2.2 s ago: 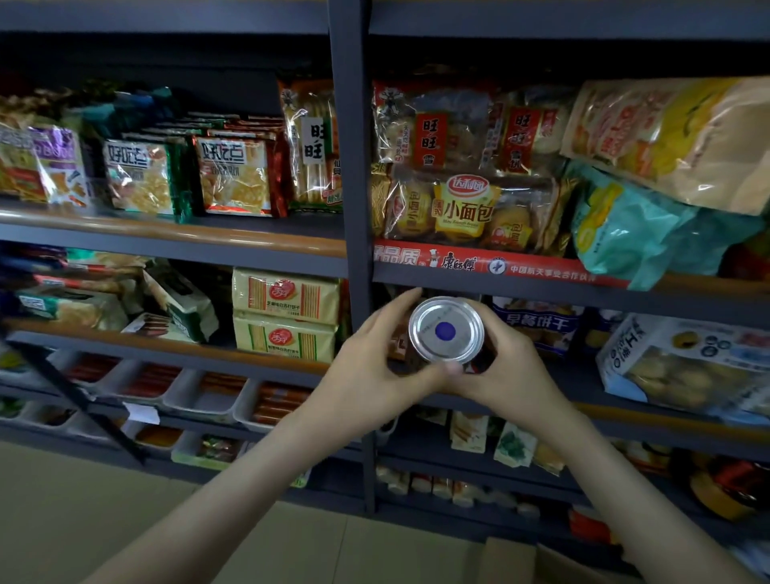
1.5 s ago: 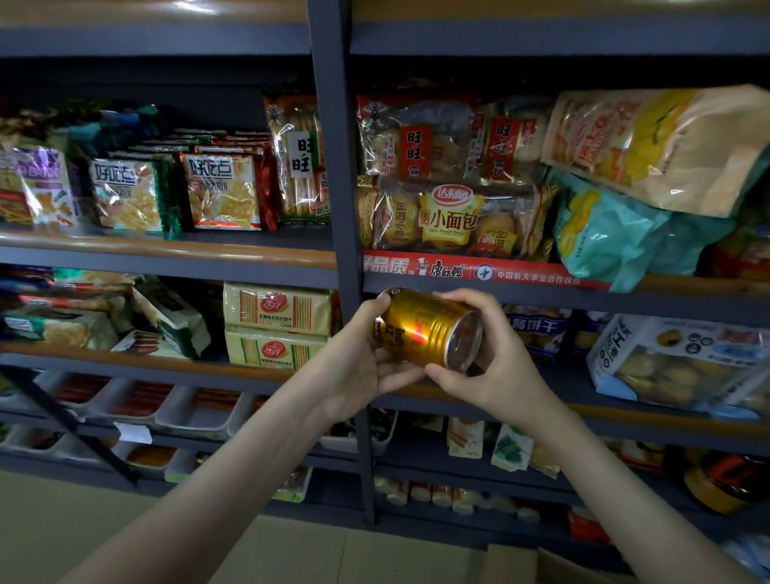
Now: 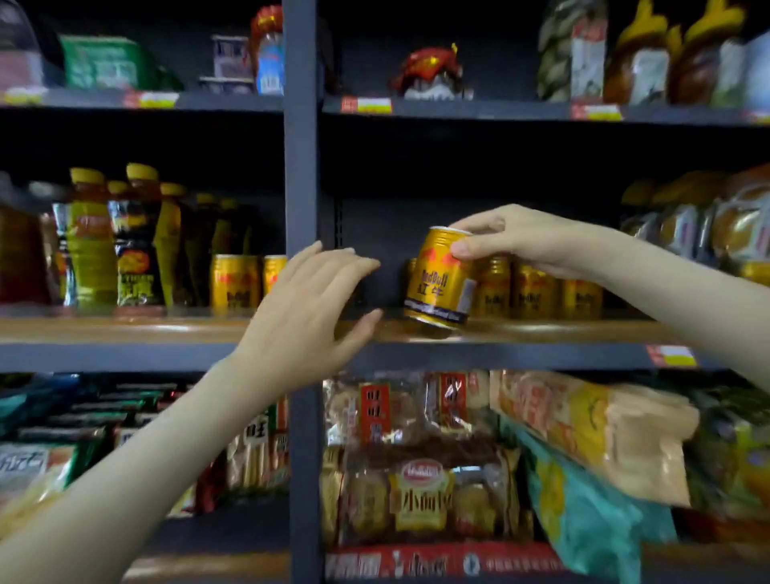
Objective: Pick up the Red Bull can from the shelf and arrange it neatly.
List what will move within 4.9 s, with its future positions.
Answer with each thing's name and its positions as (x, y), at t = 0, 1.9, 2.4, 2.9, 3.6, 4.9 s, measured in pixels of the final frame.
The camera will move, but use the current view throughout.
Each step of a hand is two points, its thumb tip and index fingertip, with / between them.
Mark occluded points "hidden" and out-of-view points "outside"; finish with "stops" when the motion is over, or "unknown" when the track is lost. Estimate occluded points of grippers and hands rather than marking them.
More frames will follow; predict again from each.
gold Red Bull can: (276, 276) hidden (267, 274) (335, 271) (345, 259) (410, 558)

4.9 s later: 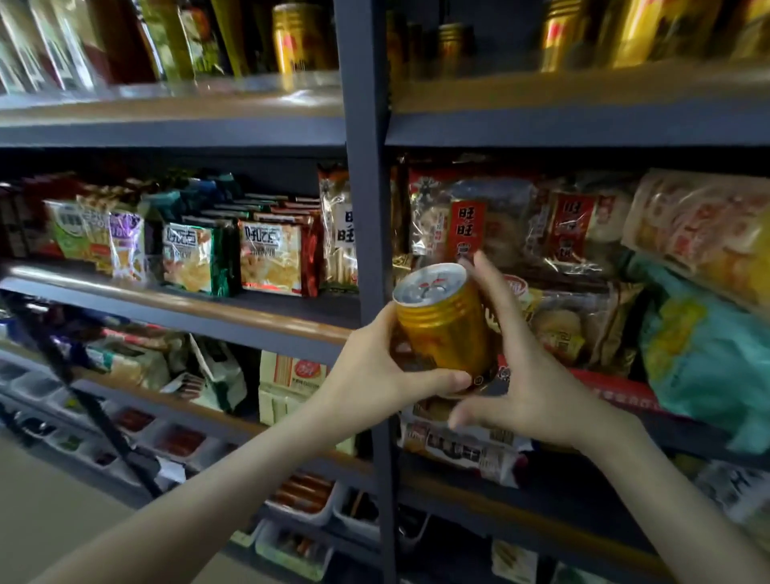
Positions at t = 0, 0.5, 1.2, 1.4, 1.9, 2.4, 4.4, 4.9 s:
gold Red Bull can: (443, 323) (460, 413) (456, 429) (463, 428) (469, 378) (503, 189) (556, 50) (556, 50)
left hand: (471, 383)/(448, 317) (429, 374)/(433, 431) (435, 388)/(447, 398) (437, 382)/(453, 403) (489, 436)/(456, 328) (535, 225)/(471, 65) (368, 33)/outside unknown
right hand: (437, 432)/(461, 271) (432, 457)/(435, 371) (446, 495)/(453, 387) (441, 487)/(455, 389) (465, 416)/(492, 342) (499, 127)/(481, 53) unknown

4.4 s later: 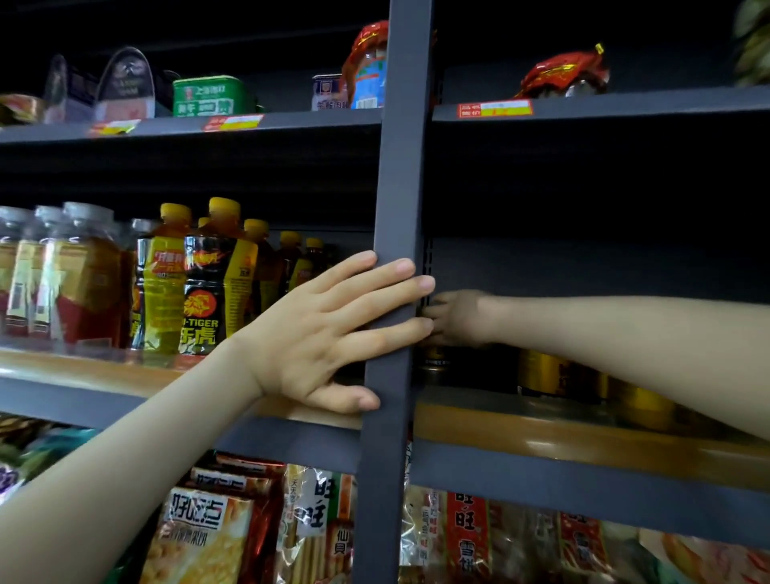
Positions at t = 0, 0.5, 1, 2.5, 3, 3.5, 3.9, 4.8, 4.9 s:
gold Red Bull can: (436, 349) (436, 349) (460, 325) hidden hidden outside hidden outside outside

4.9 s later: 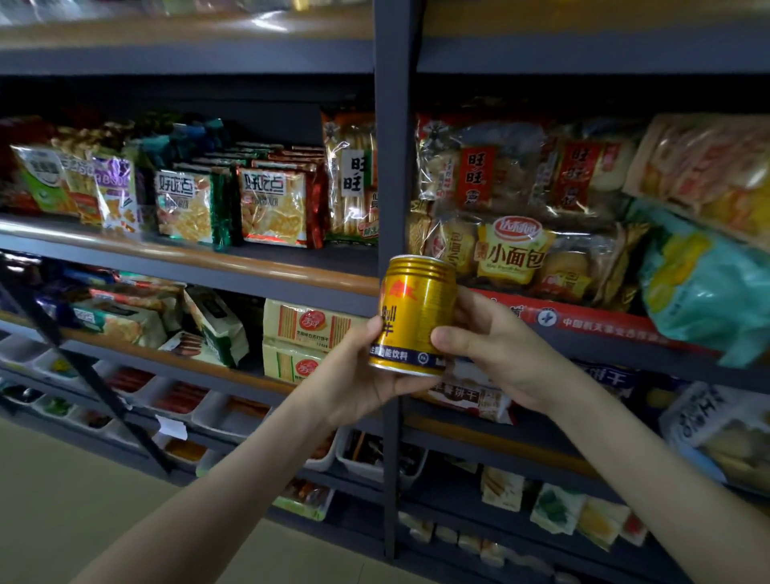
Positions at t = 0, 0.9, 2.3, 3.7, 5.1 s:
gold Red Bull can: (414, 314) (500, 93) outside hidden hidden
gold Red Bull can: outside outside outside outside (458, 430)
left hand: (401, 323)/(436, 317) (520, 128)/(491, 52) outside outside (456, 387)/(492, 411)
right hand: (418, 351)/(410, 298) (535, 58)/outside outside outside (433, 467)/(447, 374)

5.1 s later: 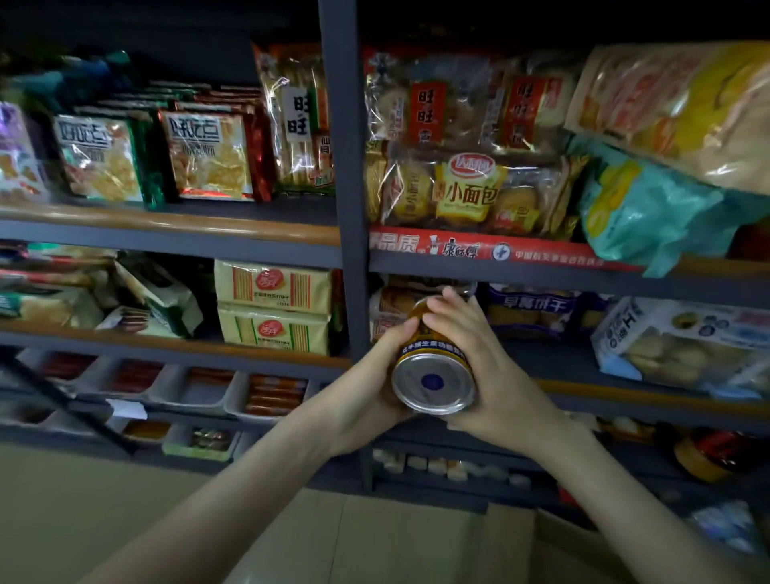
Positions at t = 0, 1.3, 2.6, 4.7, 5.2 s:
gold Red Bull can: (433, 359) (395, 309) outside outside outside
left hand: (430, 318)/(461, 339) (401, 332)/(395, 274) outside unknown
right hand: (413, 394)/(420, 309) (397, 282)/(408, 258) outside unknown

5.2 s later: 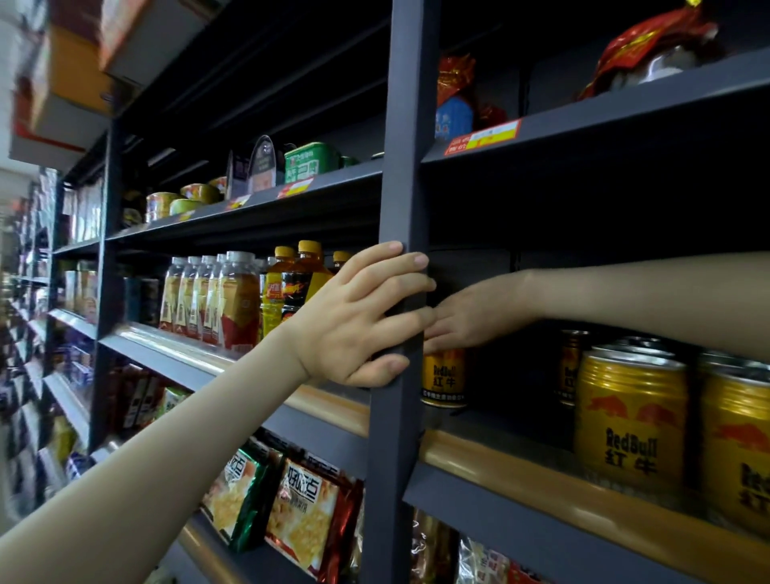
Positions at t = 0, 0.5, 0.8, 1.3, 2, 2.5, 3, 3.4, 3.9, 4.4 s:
gold Red Bull can: (474, 352) (517, 310) (566, 297) (379, 530) outside outside outside outside outside outside
left hand: (421, 343)/(435, 304) (450, 325)/(451, 288) (564, 337)/(521, 256) outside/(390, 468) outside outside outside outside outside outside

